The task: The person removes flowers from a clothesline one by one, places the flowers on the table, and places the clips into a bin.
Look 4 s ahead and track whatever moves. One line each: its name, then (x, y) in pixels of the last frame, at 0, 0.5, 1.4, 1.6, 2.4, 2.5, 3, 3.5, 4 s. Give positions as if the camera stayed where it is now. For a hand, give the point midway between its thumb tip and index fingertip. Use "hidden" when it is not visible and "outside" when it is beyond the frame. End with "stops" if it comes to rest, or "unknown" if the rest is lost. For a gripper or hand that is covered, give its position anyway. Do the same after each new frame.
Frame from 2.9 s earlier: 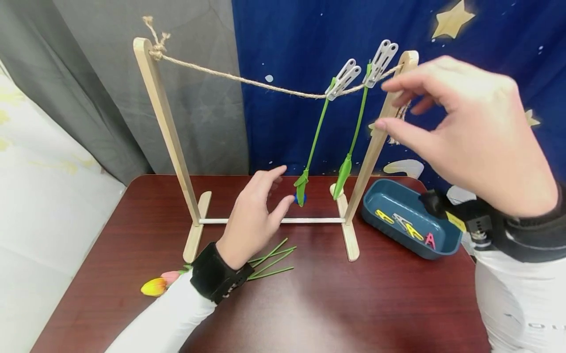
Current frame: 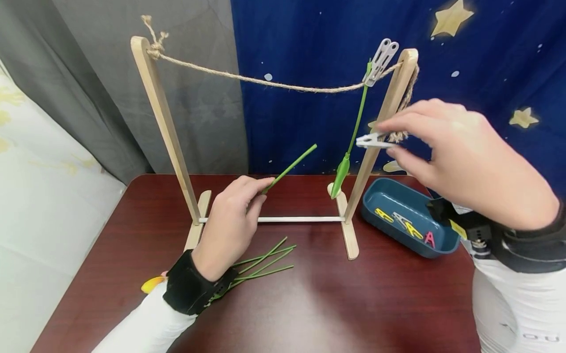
blue tulip: (268, 188) (252, 222) (197, 261) (199, 261) (191, 259) stops
white plastic clip: (375, 141) (410, 182) (423, 225) stops
left hand: (275, 188) (260, 224) (246, 266) (246, 269) (247, 264) (249, 261) (263, 236) (278, 202) (317, 158)
right hand: (389, 139) (420, 183) (429, 229) (428, 231) (426, 227) (426, 223) (426, 195) (433, 155) (425, 79)

